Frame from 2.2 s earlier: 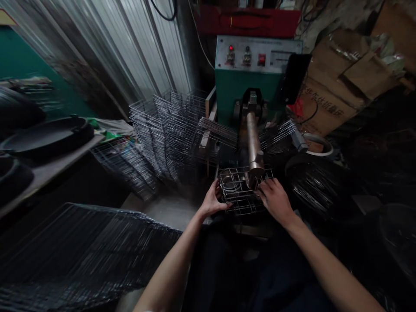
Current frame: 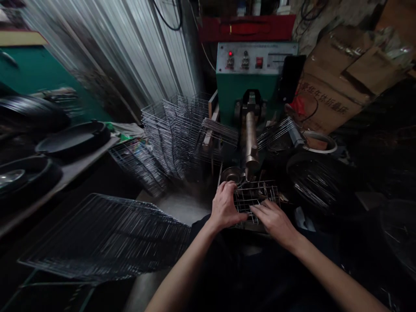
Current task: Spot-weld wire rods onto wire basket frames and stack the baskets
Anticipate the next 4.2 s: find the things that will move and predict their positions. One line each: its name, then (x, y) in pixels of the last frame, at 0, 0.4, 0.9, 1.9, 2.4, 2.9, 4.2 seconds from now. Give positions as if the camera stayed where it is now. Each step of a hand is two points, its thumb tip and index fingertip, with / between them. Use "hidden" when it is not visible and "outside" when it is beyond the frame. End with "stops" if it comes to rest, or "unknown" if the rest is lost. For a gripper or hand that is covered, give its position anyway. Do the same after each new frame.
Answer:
welded wire basket: (254, 201) (254, 199) (253, 196) (247, 183) (244, 180) (245, 199) (255, 200)
bunch of short wire rods: hidden hidden hidden hidden (271, 189) (286, 202) hidden
left hand: (245, 213)/(239, 187) (245, 212)/(238, 188) (245, 206)/(236, 182) (242, 187)/(234, 165) (232, 198)/(217, 162) (226, 213)/(221, 186) (244, 214)/(239, 184)
right hand: (260, 212)/(249, 208) (260, 212)/(248, 207) (259, 206)/(249, 201) (256, 183)/(258, 184) (273, 188)/(272, 186) (284, 204)/(287, 204) (261, 215)/(248, 208)

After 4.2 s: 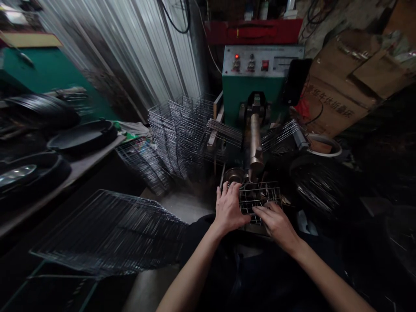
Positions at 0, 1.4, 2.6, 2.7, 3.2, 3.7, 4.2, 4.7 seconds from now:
welded wire basket: (257, 202) (256, 195) (246, 183) (247, 182) (247, 219) (258, 205) (258, 199) (254, 196)
left hand: (247, 215)/(242, 186) (248, 201)/(241, 176) (232, 203)/(217, 173) (232, 201)/(221, 176) (239, 230)/(234, 187) (248, 217)/(245, 176) (248, 210)/(245, 170) (249, 203)/(243, 165)
right hand: (264, 217)/(250, 209) (259, 201)/(251, 195) (280, 190)/(281, 187) (279, 192)/(283, 186) (255, 225)/(253, 230) (265, 217)/(254, 209) (262, 209)/(252, 202) (259, 200)/(253, 195)

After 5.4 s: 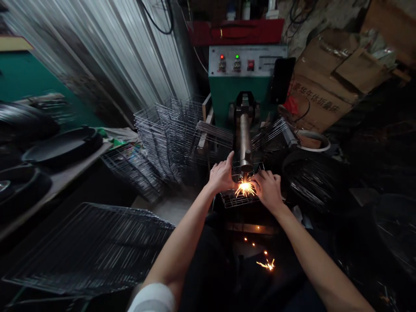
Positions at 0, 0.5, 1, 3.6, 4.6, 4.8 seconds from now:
left hand: (240, 186)/(233, 151) (223, 165)/(223, 165) (228, 183)/(227, 184) (176, 158)/(171, 154) (190, 178)/(190, 173) (195, 226)/(194, 222)
right hand: (253, 180)/(253, 181) (255, 158)/(254, 159) (264, 162)/(271, 164) unknown

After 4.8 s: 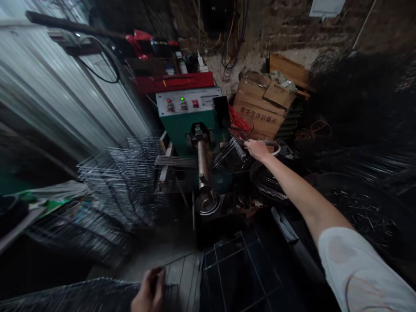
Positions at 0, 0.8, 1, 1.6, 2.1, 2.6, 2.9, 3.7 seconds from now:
wire basket frame: (237, 273) (250, 293) (246, 292) (248, 288) (247, 288) (247, 289) (247, 275) (240, 282)
wire grid panel: (179, 282) (256, 308) (251, 298) (254, 291) (248, 290) (248, 291) (247, 276) (233, 260)
left hand: (167, 271)/(167, 267) (202, 283)/(208, 271) (190, 291)/(206, 272) unknown
right hand: (247, 148)/(245, 147) (268, 251)/(265, 241) (264, 244)/(261, 234) (269, 245)/(267, 232) (269, 252)/(262, 237) (275, 272)/(266, 250) (270, 258)/(265, 239) (260, 245)/(258, 220)

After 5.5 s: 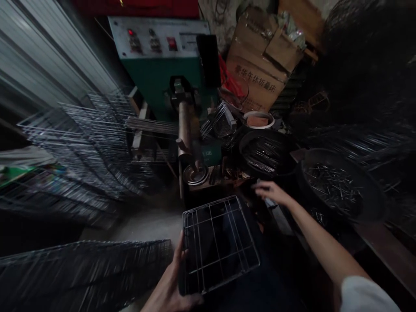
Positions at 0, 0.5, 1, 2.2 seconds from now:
wire basket frame: (218, 244) (222, 241) (226, 242) (228, 236)
wire grid panel: (218, 242) (221, 239) (226, 240) (227, 234)
rectangular wire loop: hidden hidden (285, 211) (228, 236)
left hand: (200, 293)/(180, 234) (208, 281)/(184, 229) (183, 259)/(188, 226) unknown
right hand: (256, 194)/(254, 186) (258, 156)/(262, 159) (313, 144)/(310, 144) (248, 217)/(244, 207)

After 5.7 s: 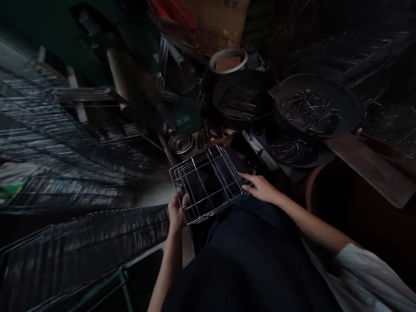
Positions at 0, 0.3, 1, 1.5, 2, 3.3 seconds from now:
wire basket frame: (208, 185) (208, 186) (190, 178) (204, 165) (209, 165) (194, 152)
wire grid panel: (208, 183) (208, 185) (190, 177) (204, 164) (209, 164) (194, 151)
rectangular wire loop: (207, 185) (208, 186) (190, 178) (204, 165) (209, 165) (194, 152)
left hand: (189, 194)/(185, 186) (163, 175)/(162, 164) (168, 175)/(171, 132) (196, 172)/(190, 143) (203, 170)/(200, 143) (187, 163)/(177, 132)
right hand: (243, 187)/(236, 173) (242, 190)/(235, 176) (272, 150)/(267, 150) (295, 124)/(294, 118) (301, 124)/(303, 125) (286, 126)/(289, 126)

